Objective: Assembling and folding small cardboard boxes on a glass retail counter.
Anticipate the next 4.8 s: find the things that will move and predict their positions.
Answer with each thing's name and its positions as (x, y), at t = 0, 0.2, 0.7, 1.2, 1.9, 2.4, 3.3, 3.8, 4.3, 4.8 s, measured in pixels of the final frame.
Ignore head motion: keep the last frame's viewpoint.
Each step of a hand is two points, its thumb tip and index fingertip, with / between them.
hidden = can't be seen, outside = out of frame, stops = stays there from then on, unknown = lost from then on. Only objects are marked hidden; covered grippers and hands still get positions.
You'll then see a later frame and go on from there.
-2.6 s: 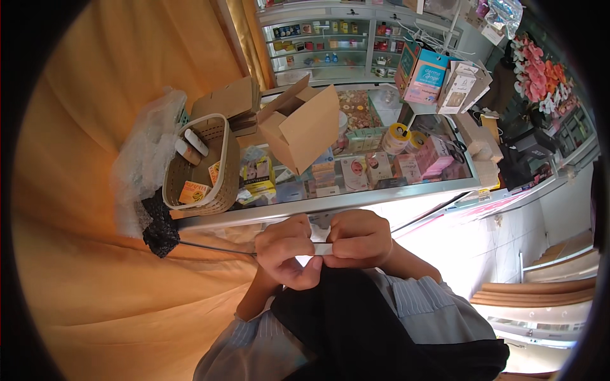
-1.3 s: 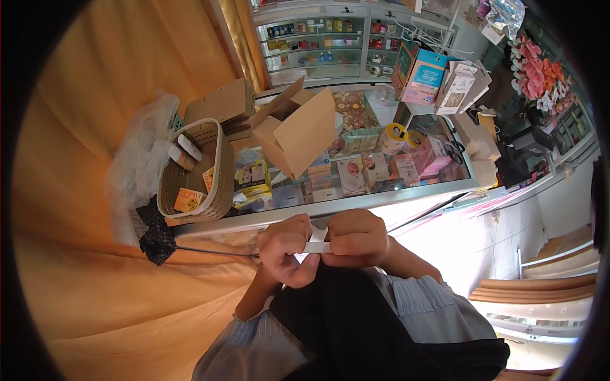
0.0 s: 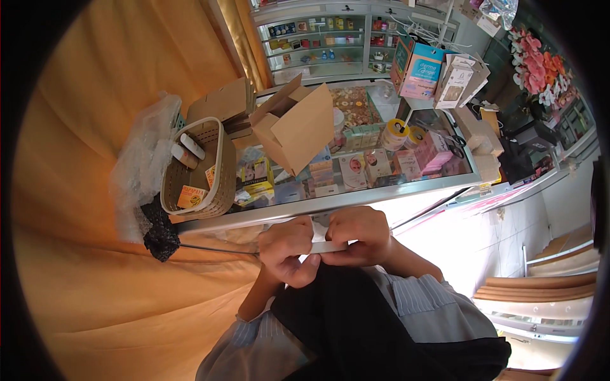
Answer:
thin clear tape roll: (324, 247) (313, 244) (310, 245) (318, 248) (372, 191) (394, 176) (416, 182) (421, 191) (414, 188) (412, 189)
left hand: (318, 252)/(313, 250) (306, 256)/(287, 249) (290, 247)/(266, 235) (333, 262)/(301, 244) (374, 198)/(365, 193) (372, 182)/(357, 181) (409, 191)/(394, 185) (421, 197)/(401, 193) (421, 188)/(399, 181) (384, 176)/(360, 180)
right hand: (319, 254)/(339, 246) (318, 252)/(334, 246) (320, 253)/(339, 244) (330, 261)/(332, 252) (372, 203)/(386, 186) (402, 185)/(420, 173) (416, 192)/(433, 176) (422, 200)/(443, 183) (420, 200)/(436, 189) (416, 196)/(437, 183)

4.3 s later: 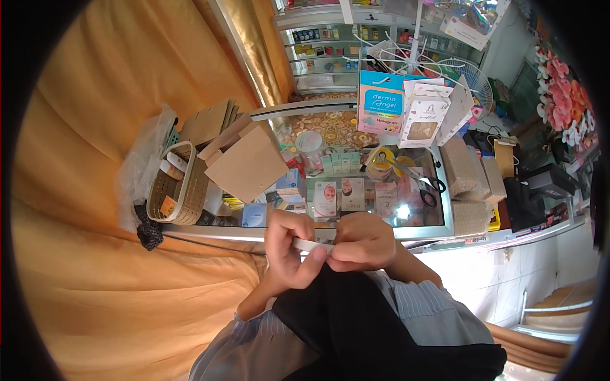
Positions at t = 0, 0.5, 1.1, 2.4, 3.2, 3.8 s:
thin clear tape roll: (314, 247) (310, 247) (298, 236) (303, 253) (314, 256) (314, 256)
left hand: (322, 248)/(295, 238) (277, 232)/(260, 230) (279, 215)/(259, 213) (291, 259)/(280, 253) (316, 269)/(309, 256) (315, 267)/(299, 257)
right hand: (326, 257)/(336, 254) (318, 254)/(339, 247) (304, 244)/(316, 240) (306, 260)/(318, 255) (316, 266)/(321, 257) (315, 267)/(322, 256)

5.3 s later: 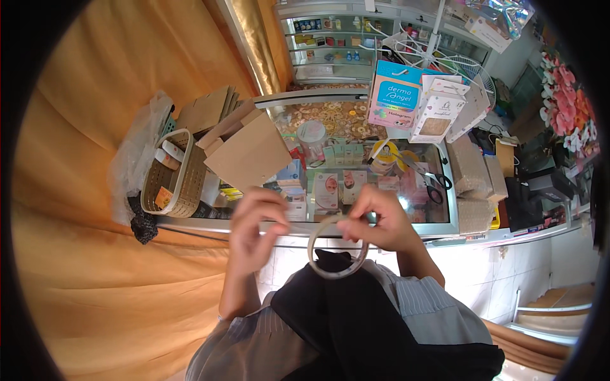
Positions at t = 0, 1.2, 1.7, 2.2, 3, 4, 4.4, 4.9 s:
thin clear tape roll: (337, 248) (338, 253) (329, 272) (334, 266) stops
black-handled scissors: (429, 181) (429, 181) (429, 181) (429, 181) (435, 184) (388, 256) (384, 256) (373, 251)
left hand: (295, 228)/(290, 222) (315, 195)/(312, 192) (331, 216)/(330, 212) (305, 224)/(301, 223) (338, 265)/(328, 256) (338, 274)/(338, 246) stops
right hand: (343, 236)/(357, 226) (348, 281)/(345, 266) (334, 297)/(331, 289) (333, 289)/(331, 283) (444, 193)/(442, 171) (406, 270)/(398, 247) (403, 270)/(396, 249) (391, 262)/(381, 246)

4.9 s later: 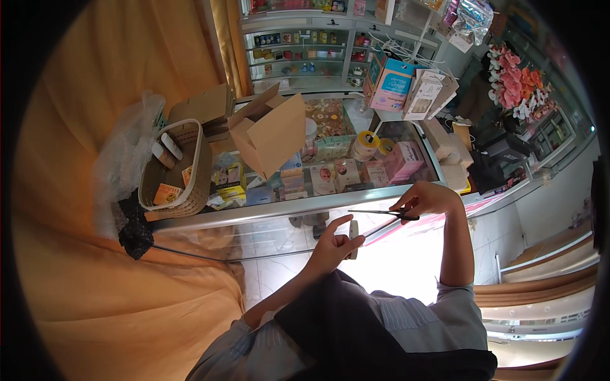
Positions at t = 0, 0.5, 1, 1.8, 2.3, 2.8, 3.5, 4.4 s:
thin clear tape roll: (353, 239) (347, 245) (354, 183) (335, 151) stops
black-handled scissors: (389, 212) (391, 226) (409, 175) (400, 163) (399, 164) (398, 164) (401, 167) (401, 167)
left hand: (362, 239)/(353, 219) (353, 256)/(353, 228) (345, 198)/(350, 178) (346, 193)/(342, 184) (344, 196)/(345, 191) (339, 189)/(338, 185) (300, 151)/(298, 146) (289, 194)/(285, 187)
right hand: (405, 220)/(392, 209) (409, 235)/(394, 220) (416, 193)/(414, 170) (409, 176)/(408, 157) (410, 179)/(407, 158) (413, 180)/(408, 156) (399, 159)/(400, 151) (311, 210)/(309, 203)

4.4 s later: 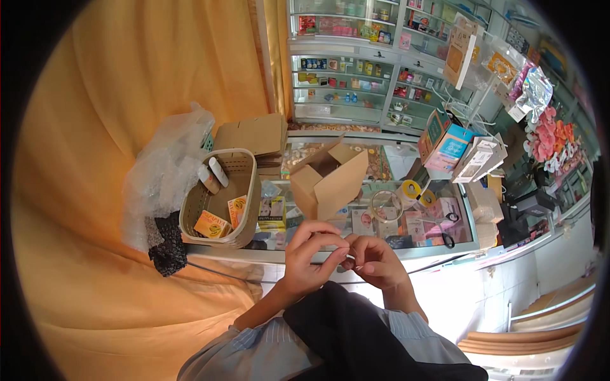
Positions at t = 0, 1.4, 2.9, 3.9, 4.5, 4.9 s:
small piece of clear tape: (350, 256) (382, 227) (350, 225) (336, 238) (321, 242) (322, 240)
left hand: (344, 250)/(342, 244) (322, 184)/(317, 166) (343, 237)/(348, 209) (325, 236)/(332, 225) (310, 255)/(314, 249) (314, 250)/(313, 236)
right hand: (364, 270)/(362, 262) (384, 227)/(391, 220) (354, 234)/(358, 228) (343, 254)/(347, 245) (327, 247)/(329, 237) (327, 240)/(330, 232)

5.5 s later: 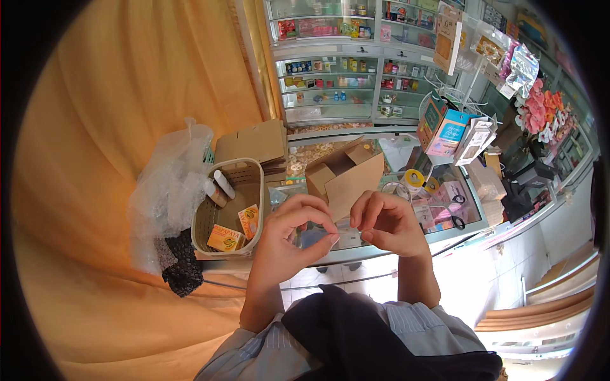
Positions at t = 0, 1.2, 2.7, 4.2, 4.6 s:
left hand: (332, 239)/(332, 230) (335, 178)/(332, 168) (342, 189)/(335, 180) (337, 190)/(332, 166) (340, 190)/(333, 164)
right hand: (364, 237)/(371, 229) (364, 158)/(366, 152) (359, 179)/(354, 176) (357, 205)/(351, 187) (356, 213)/(349, 186)

